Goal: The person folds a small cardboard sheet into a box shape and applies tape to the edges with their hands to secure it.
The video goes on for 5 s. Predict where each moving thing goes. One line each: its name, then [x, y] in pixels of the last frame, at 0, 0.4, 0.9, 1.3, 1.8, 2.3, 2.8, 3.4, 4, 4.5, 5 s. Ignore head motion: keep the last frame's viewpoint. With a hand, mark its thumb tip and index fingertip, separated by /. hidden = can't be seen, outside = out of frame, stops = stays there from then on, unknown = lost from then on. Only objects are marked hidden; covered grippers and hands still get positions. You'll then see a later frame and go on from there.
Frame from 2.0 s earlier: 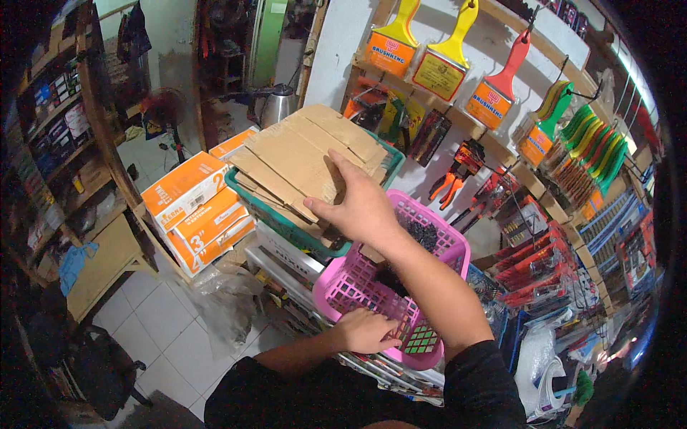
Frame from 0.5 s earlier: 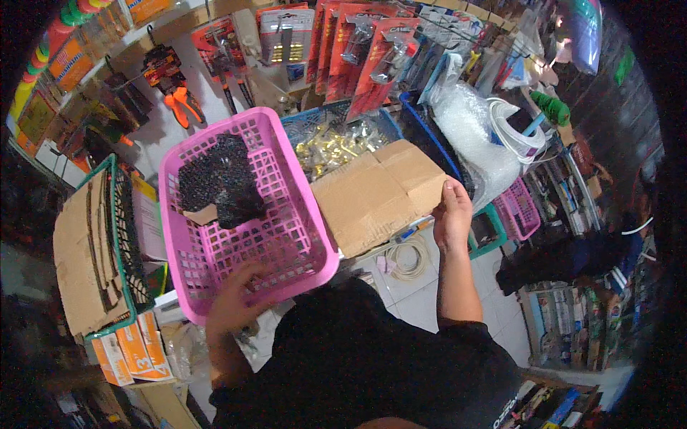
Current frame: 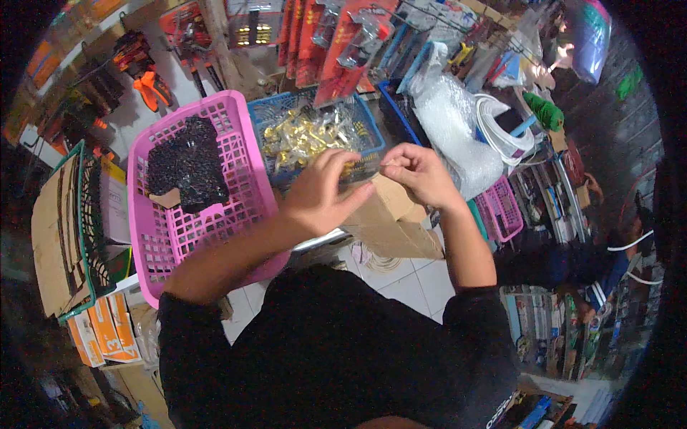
small brown cardboard box: [389, 220] [371, 207] [360, 209] [361, 205] [364, 207] [357, 207] [362, 204] [361, 216] [372, 207] [392, 175] [409, 168]
left hand: [367, 187]/[361, 168] [369, 168]/[358, 180] [365, 164]/[356, 178] [367, 167]/[355, 179] [370, 171]/[356, 182] [368, 168]/[354, 179] [357, 160]/[346, 174] [368, 180]/[353, 189] [356, 160]/[352, 173] [344, 141]/[355, 142] [341, 149]/[326, 139]
right hand: [389, 166]/[385, 162] [405, 180]/[408, 173] [377, 192]/[379, 181] [380, 188]/[381, 183] [380, 189]/[382, 187] [384, 196]/[386, 196] [426, 222]/[425, 225] [424, 199]/[427, 202] [431, 210]/[415, 207] [408, 229]/[397, 217] [418, 210]/[414, 200]

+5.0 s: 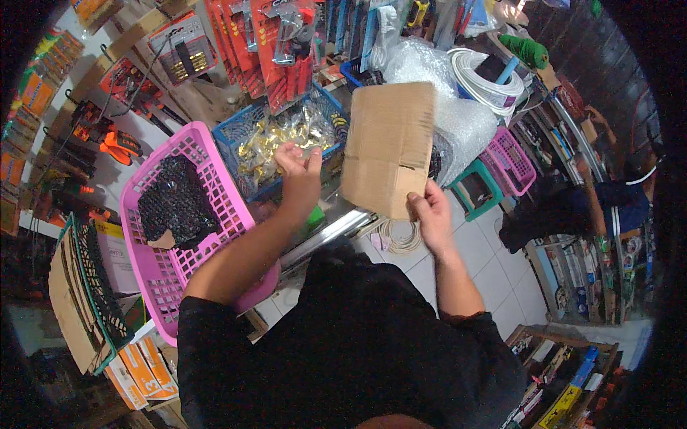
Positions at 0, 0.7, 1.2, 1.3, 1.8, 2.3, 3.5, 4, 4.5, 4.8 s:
small brown cardboard box: [389, 150] [347, 223] [338, 233] [336, 231] [336, 228] [333, 228] [330, 228] [330, 228] [338, 226] [346, 218]
left hand: [313, 149]/[297, 142] [371, 193]/[365, 181] [367, 193]/[359, 187] [365, 192]/[359, 185] [363, 188]/[356, 182] [360, 186]/[351, 180] [360, 197]/[350, 186] [361, 198]/[351, 187] [364, 199]/[357, 187] [362, 188]/[357, 179]
right hand: [408, 193]/[403, 182] [404, 178]/[409, 174] [383, 249]/[382, 240] [379, 248]/[378, 239] [390, 220]/[392, 214] [372, 208]/[375, 202] [423, 181]/[425, 184] [424, 177]/[421, 181] [424, 176]/[416, 189] [433, 184]/[406, 189]

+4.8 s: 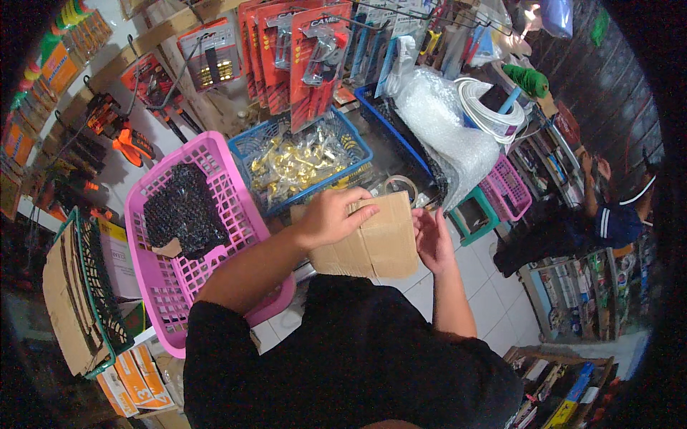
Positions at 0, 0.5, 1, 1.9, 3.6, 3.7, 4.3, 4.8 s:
small brown cardboard box: [359, 238] [384, 216] [390, 192] [407, 224] [341, 252] stops
left hand: [375, 210]/[370, 201] [361, 191]/[354, 162] [362, 190]/[379, 174] [366, 185]/[370, 162] [386, 215]/[370, 216] [386, 215]/[371, 216] stops
right hand: [438, 208]/[412, 212] [421, 235]/[416, 222] [354, 250]/[367, 210] [464, 254]/[460, 236] [389, 275]/[366, 269] [389, 274]/[366, 269] [382, 248]/[386, 234] [379, 245]/[381, 236]

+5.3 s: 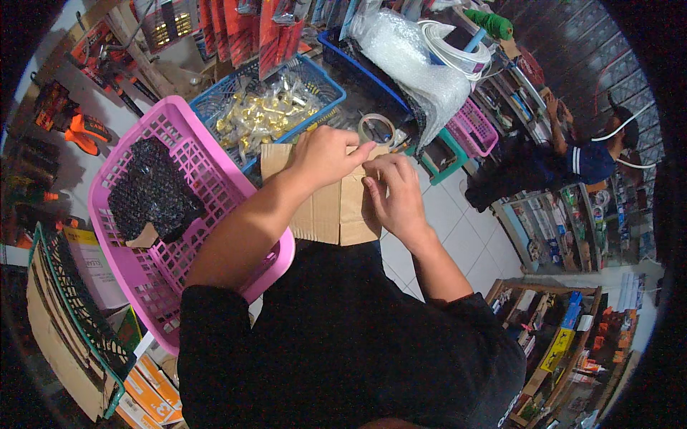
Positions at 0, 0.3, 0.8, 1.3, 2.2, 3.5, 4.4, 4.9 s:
small brown cardboard box: [328, 195] [329, 196] [325, 190] [326, 189] [345, 174] [351, 194] stops
left hand: [373, 147]/[353, 151] [373, 149]/[351, 153] [368, 144]/[346, 150] [362, 143]/[340, 150] [355, 117]/[339, 130] [378, 147]/[360, 150] [372, 141]/[352, 152] [371, 140]/[360, 147]
right hand: [372, 180]/[375, 173] [373, 181]/[374, 174] [406, 163]/[405, 164] [400, 141]/[401, 143] [408, 186]/[389, 180] [397, 200]/[396, 202] [380, 202]/[375, 204] [387, 189]/[382, 185]

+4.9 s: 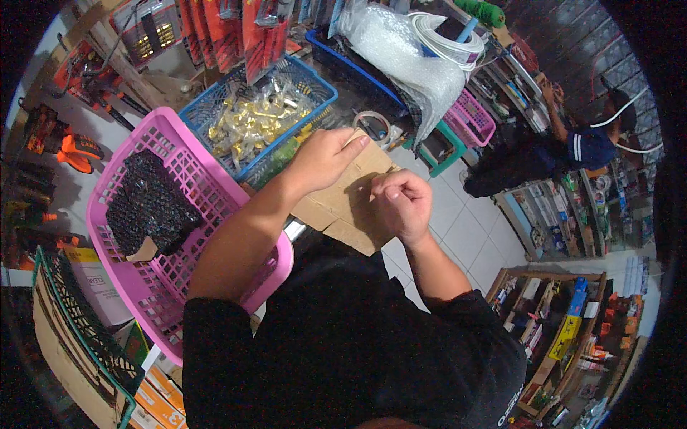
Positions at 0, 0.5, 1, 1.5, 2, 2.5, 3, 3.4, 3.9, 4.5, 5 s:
small brown cardboard box: [346, 195] [350, 185] [350, 180] [346, 181] [339, 178] [347, 166] [361, 155] [370, 165] [368, 161] [373, 174] [380, 174]
left hand: [363, 140]/[353, 147] [358, 130]/[350, 142] [351, 125]/[350, 137] [352, 143]/[338, 140] [348, 148]/[325, 148] [348, 138]/[324, 144] [320, 116]/[316, 122] [331, 124]/[339, 120] [342, 131]/[342, 121] [357, 150]/[360, 130] [361, 161]/[371, 145]
right hand: [382, 189]/[377, 186] [360, 173]/[362, 165] [375, 174]/[377, 169] [410, 139]/[409, 141] [392, 136]/[394, 142] [395, 139]/[387, 151] [439, 139]/[403, 133] [434, 154]/[398, 140] [444, 161]/[393, 140] [414, 168]/[418, 129] [417, 171]/[420, 129]

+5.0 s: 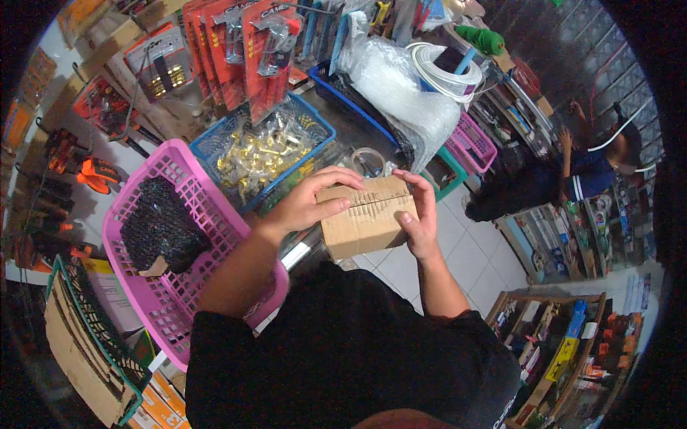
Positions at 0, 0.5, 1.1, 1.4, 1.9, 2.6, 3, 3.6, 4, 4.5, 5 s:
small brown cardboard box: [367, 217] [367, 218] [366, 218] [364, 218] [363, 214] [359, 214] [354, 223] [350, 225] [341, 217] [338, 214] [353, 208]
left hand: [350, 205]/[360, 190] [353, 206]/[361, 192] [354, 207]/[360, 191] [352, 206]/[358, 191] [350, 206]/[356, 189] [362, 219]/[363, 183] [367, 233]/[371, 189] [365, 219]/[363, 185] [353, 216]/[345, 183] [348, 209]/[336, 178] [360, 202]/[348, 171]
right hand: [400, 214]/[407, 173] [396, 218]/[401, 177] [392, 220]/[398, 179] [391, 219]/[396, 179] [388, 214]/[390, 182] [381, 208]/[384, 181] [379, 212]/[383, 187] [373, 194]/[367, 177] [369, 178]/[360, 166] [381, 169]/[369, 163] [378, 159]/[361, 157]

